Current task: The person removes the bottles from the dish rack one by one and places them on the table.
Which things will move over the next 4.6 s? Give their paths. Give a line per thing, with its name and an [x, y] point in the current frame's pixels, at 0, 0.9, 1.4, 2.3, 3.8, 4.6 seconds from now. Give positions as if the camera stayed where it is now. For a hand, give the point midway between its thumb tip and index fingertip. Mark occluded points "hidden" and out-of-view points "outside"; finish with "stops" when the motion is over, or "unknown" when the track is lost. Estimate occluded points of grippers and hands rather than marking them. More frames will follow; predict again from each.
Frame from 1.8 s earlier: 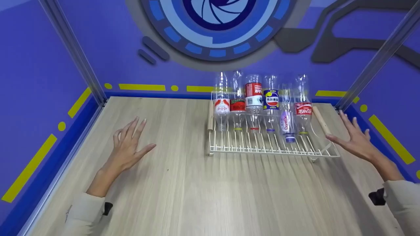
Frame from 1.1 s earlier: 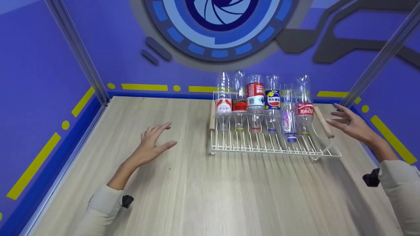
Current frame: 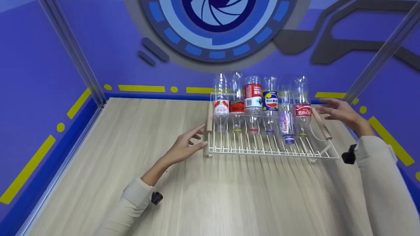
clear Coca-Cola bottle with red label: [302, 106] [302, 105] [303, 103] [314, 86] [273, 108] [256, 129]
left hand: [208, 136] [215, 136] [214, 136] [214, 136] [214, 136] [220, 131]
right hand: [319, 108] [307, 107] [307, 104] [318, 88] [283, 108] [264, 132]

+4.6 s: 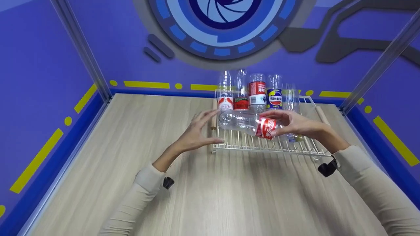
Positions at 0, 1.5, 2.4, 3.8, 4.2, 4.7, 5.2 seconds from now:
clear Coca-Cola bottle with red label: [260, 126] [232, 121] [193, 100] [195, 111] [198, 109] [204, 106] [204, 106]
left hand: [224, 128] [214, 126] [200, 120] [197, 128] [200, 126] [206, 123] [200, 126]
right hand: [268, 128] [296, 118] [336, 115] [329, 124] [330, 125] [329, 125] [338, 123]

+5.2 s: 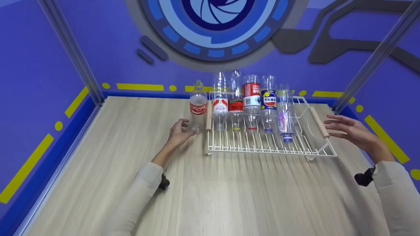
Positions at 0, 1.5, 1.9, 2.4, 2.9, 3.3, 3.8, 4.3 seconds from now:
clear Ganten bottle with purple neck: [285, 116] [285, 116] [285, 116] [287, 115] [295, 106] [301, 92] [286, 88] [267, 108]
left hand: [195, 128] [214, 137] stops
right hand: [331, 124] [297, 122] [291, 125] [294, 126] [304, 117] [312, 107] [308, 104] [295, 112]

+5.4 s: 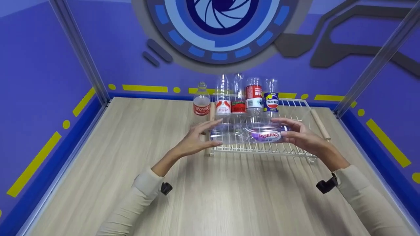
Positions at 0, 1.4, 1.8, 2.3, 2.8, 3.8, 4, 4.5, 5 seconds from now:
clear Ganten bottle with purple neck: [249, 133] [233, 132] [212, 118] [188, 102] [176, 97] [183, 110] stops
left hand: [224, 133] [213, 137] [196, 129] [180, 121] [177, 119] [185, 126] [185, 126] [186, 125] [178, 134]
right hand: [278, 130] [293, 125] [317, 122] [328, 124] [325, 127] stops

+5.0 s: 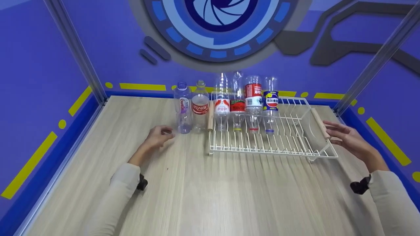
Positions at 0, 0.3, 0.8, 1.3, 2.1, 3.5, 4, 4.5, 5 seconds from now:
clear Pepsi bottle with blue and yellow label: [270, 103] [270, 103] [270, 103] [270, 103] [270, 103] [279, 99] [288, 97] [285, 91] [264, 112]
left hand: [176, 133] [182, 140] [200, 134] [212, 133] stops
right hand: [326, 130] [331, 128] [330, 115] [305, 111] [276, 119] [289, 115] [308, 106] [306, 106] [288, 115]

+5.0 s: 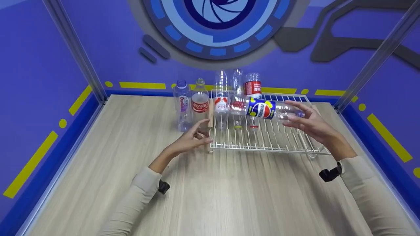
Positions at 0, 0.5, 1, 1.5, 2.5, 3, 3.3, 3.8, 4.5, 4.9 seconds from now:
clear Pepsi bottle with blue and yellow label: [264, 109] [254, 121] [247, 129] [244, 131] [196, 106] [163, 96] [155, 100] [159, 109] [164, 110] [165, 110]
left hand: [213, 132] [216, 122] [227, 133] [224, 135] [181, 121] [167, 115] [165, 118] [165, 121] [167, 122] [169, 123]
right hand: [288, 112] [279, 122] [271, 129] [275, 130] [330, 120] [329, 126] stops

